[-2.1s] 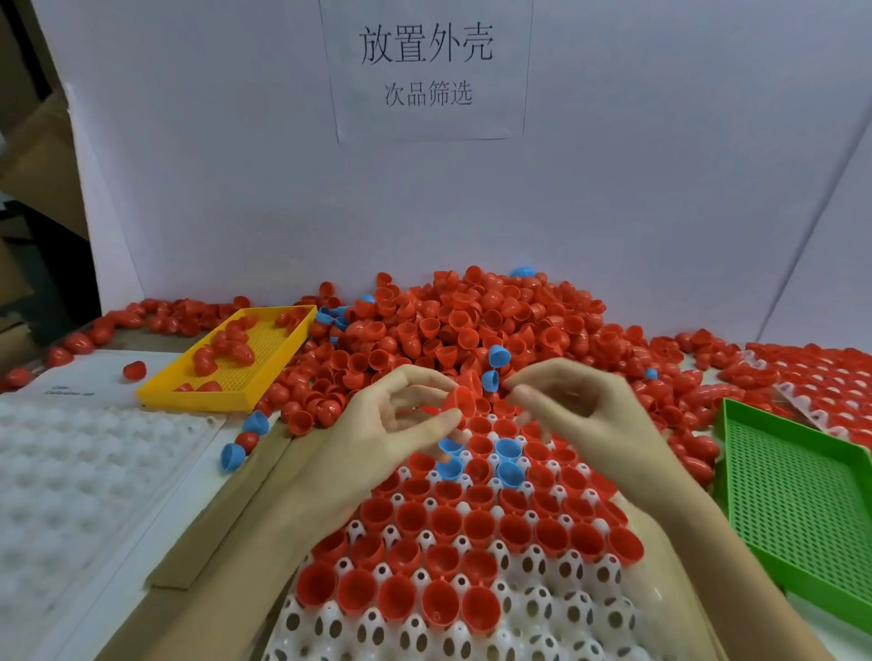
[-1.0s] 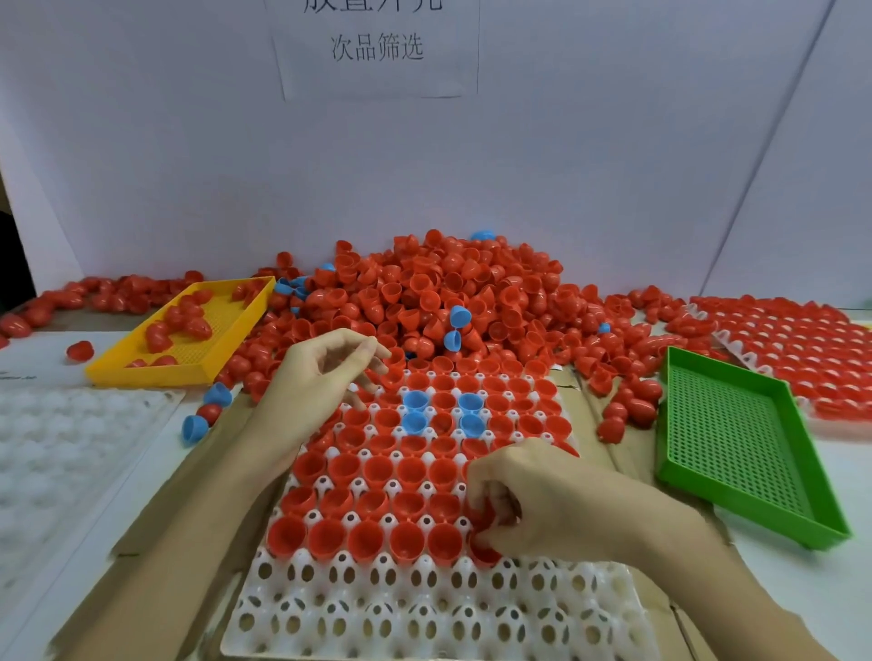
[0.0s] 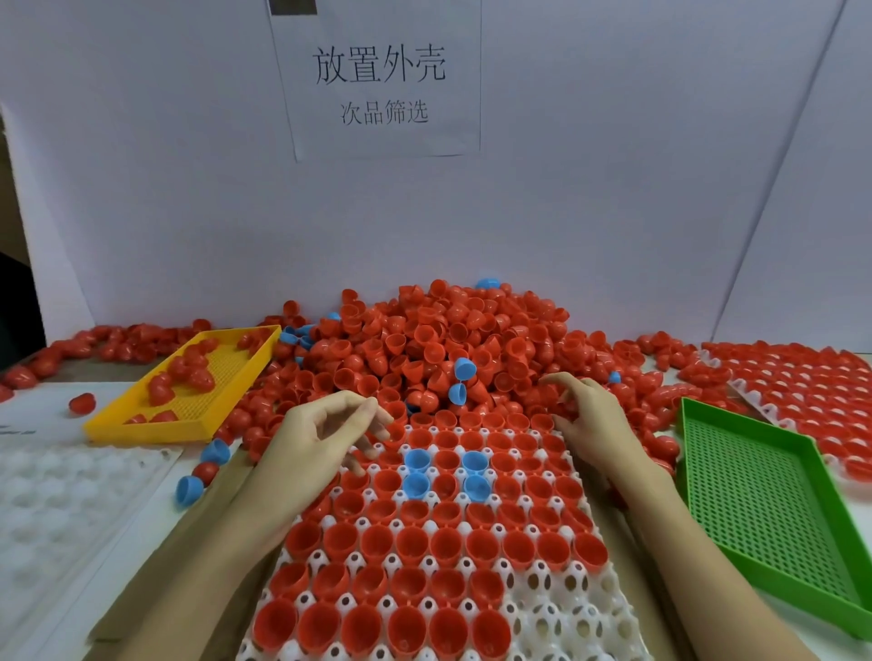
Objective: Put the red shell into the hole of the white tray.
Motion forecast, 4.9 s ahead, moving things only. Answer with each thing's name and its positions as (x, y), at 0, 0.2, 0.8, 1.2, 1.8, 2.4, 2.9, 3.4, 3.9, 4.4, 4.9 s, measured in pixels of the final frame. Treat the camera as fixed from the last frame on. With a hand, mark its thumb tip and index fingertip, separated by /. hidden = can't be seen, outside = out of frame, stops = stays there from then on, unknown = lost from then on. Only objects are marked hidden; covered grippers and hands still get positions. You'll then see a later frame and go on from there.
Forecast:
red plastic shell: hidden (570, 392) (428, 432) (422, 437) (496, 451) (531, 618) stops
red plastic shell: hidden hidden (395, 412) (385, 412) (392, 408) (399, 425) (427, 437) (434, 434) (536, 472) (571, 622) (568, 611)
left hand: (371, 402)/(394, 420) (372, 401)/(393, 420) (421, 414)/(418, 369) (403, 417)/(397, 386) (410, 421)/(395, 376) (420, 435)/(415, 389) (429, 448)/(442, 401) (439, 458)/(442, 393) (380, 417)/(395, 405) (377, 419)/(391, 411) (373, 415)/(387, 407)
right hand: (549, 415)/(541, 378) (560, 398)/(558, 360) (424, 449)/(410, 396) (438, 437)/(435, 408) (499, 445)/(497, 441) (523, 627)/(522, 596) (445, 425)/(442, 421) (441, 444)/(442, 438) (545, 480)/(542, 477) (570, 622)/(566, 608) (546, 446)/(538, 448)

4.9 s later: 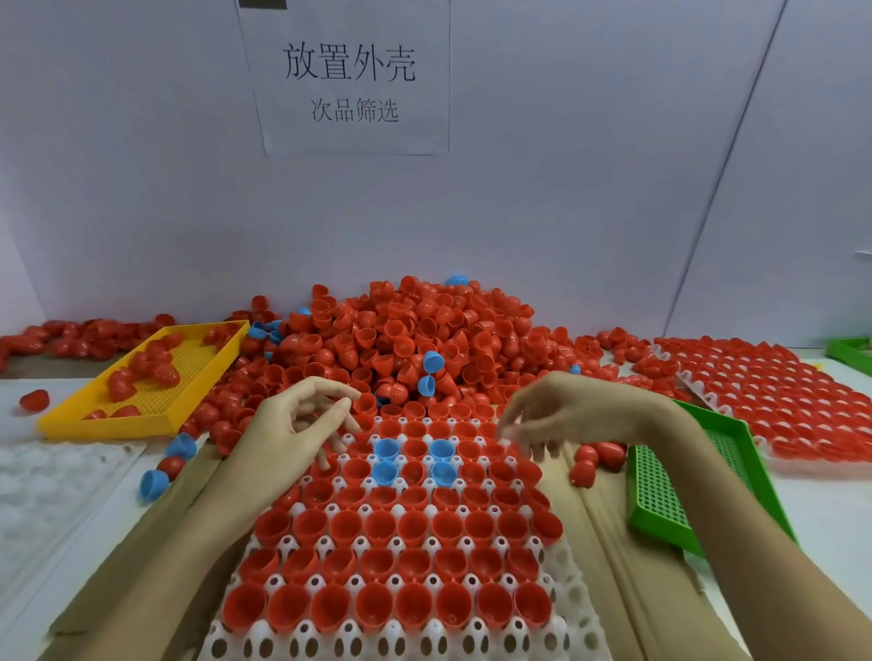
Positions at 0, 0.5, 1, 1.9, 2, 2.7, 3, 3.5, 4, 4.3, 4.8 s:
red plastic shell: hidden hidden (522, 375) (470, 376) (439, 400) (293, 362) (156, 377) hidden hidden hidden hidden
red plastic shell: hidden hidden hidden (481, 378) (454, 397) (449, 388) (435, 398) (412, 417) (155, 374) hidden hidden
left hand: (343, 404)/(357, 397) (337, 398)/(352, 393) (334, 400)/(351, 397) (394, 426)/(397, 389) (411, 436)/(407, 382) (307, 368)/(304, 344) (168, 387)/(142, 360) (414, 455)/(418, 392) (176, 396)/(146, 355) (246, 398)/(244, 392) (341, 431)/(346, 424)
right hand: (507, 431)/(501, 434) (514, 390)/(499, 372) (523, 374)/(514, 367) (470, 371)/(465, 367) (441, 391)/(433, 391) (443, 382)/(432, 387) (432, 394)/(421, 396) (421, 424)/(419, 420) (455, 390)/(439, 396) (541, 379)/(529, 372) (545, 410)/(525, 390)

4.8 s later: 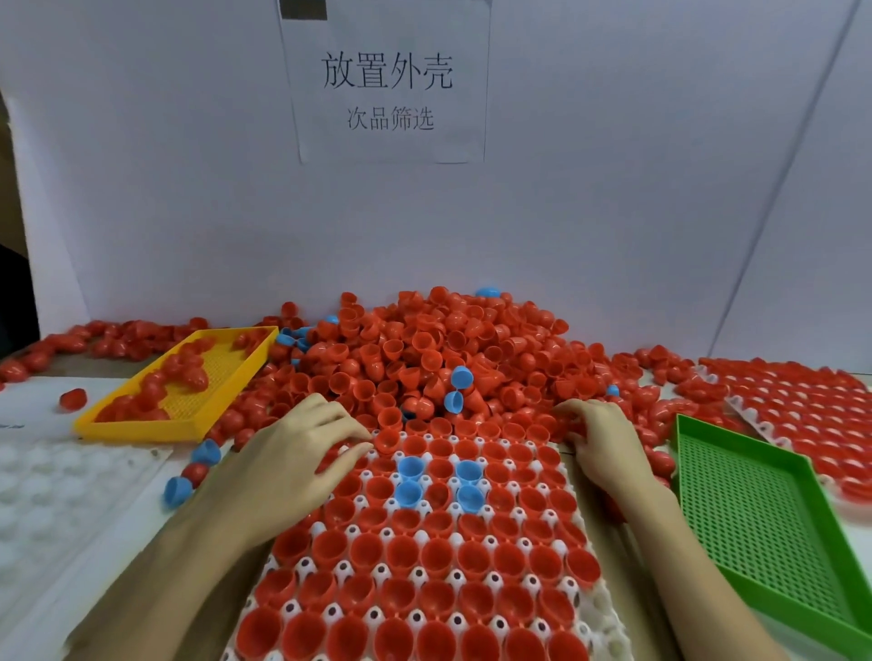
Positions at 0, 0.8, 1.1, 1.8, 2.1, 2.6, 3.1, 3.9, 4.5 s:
red plastic shell: (567, 423) (453, 427) (438, 428) (538, 487) (604, 624) (604, 634) stops
red plastic shell: hidden hidden hidden hidden hidden hidden hidden (491, 388) (428, 396)
left hand: (364, 448)/(370, 441) (448, 480)/(440, 403) (427, 451)/(429, 427) (376, 403)/(399, 411) (372, 402)/(396, 416) (371, 407)/(393, 427) (359, 396)/(381, 418) (356, 402)/(374, 427) (435, 455)/(426, 410)
right hand: (579, 432)/(558, 410) (461, 410)/(450, 404) (450, 416)/(453, 422) (537, 484)/(535, 482) (612, 629)/(601, 619) (601, 646)/(590, 627) (526, 461)/(526, 464) (494, 384)/(496, 378) (462, 435)/(455, 436)

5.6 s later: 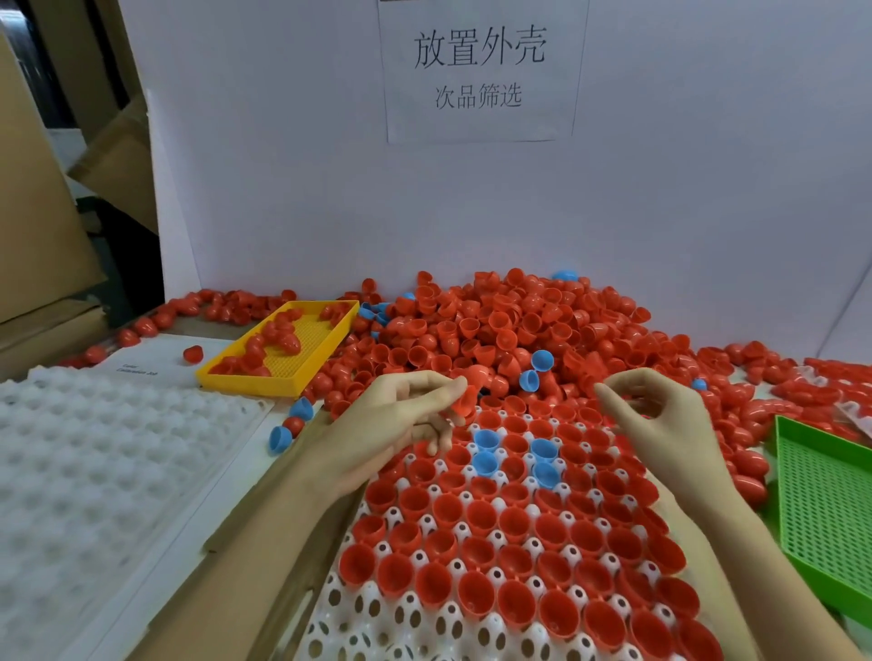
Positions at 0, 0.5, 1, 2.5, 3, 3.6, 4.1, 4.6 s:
red plastic shell: (469, 390) (469, 397) (492, 429) hidden hidden (326, 633) stops
white tray with holes: (510, 534) (510, 534) (510, 534) (510, 534) (510, 534) (510, 534) (509, 535) (535, 533)
left hand: (465, 384)/(470, 406) (468, 397)/(478, 412) (495, 433)/(493, 444) unknown
right hand: (597, 387)/(599, 390) (592, 388)/(590, 374) (497, 439)/(507, 403) unknown

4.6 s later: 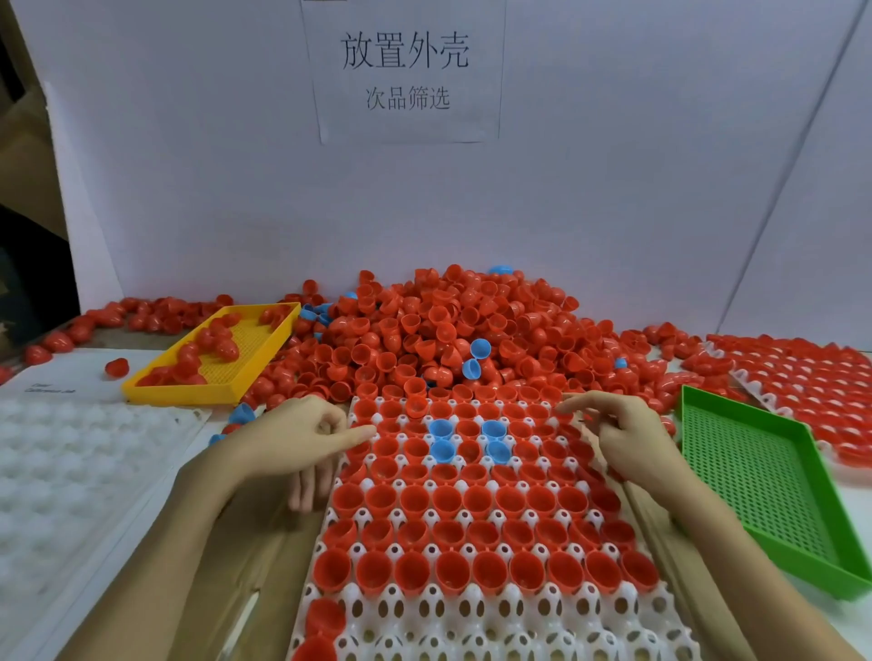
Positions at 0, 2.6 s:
left hand: (376, 433)/(328, 453) (472, 428)/(472, 419)
right hand: (605, 420)/(559, 409) (488, 386)/(463, 398)

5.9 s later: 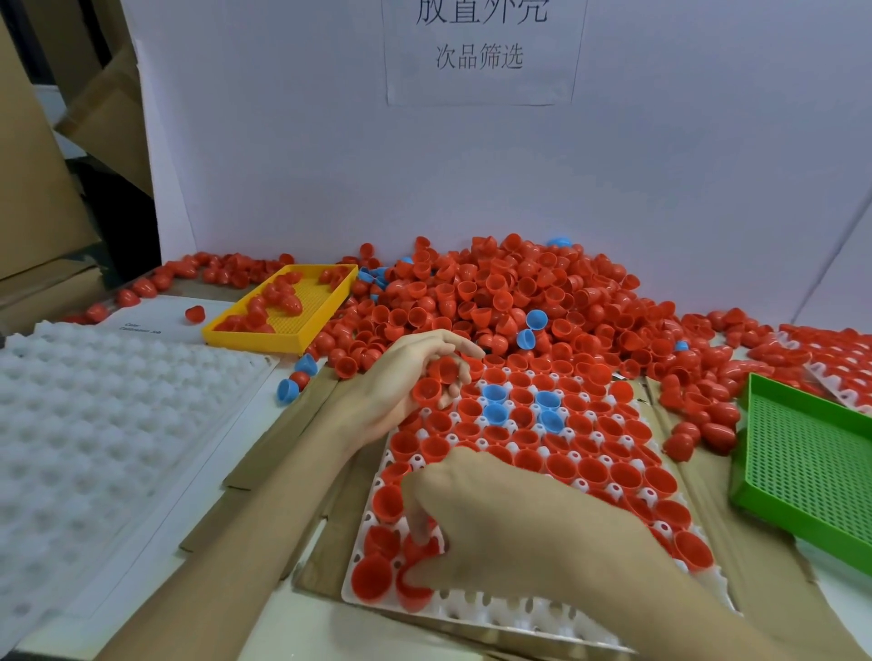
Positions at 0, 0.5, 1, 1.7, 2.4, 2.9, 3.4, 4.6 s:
red plastic shell: hidden hidden (446, 382) (478, 393) (460, 528) (458, 553) (491, 389) hidden

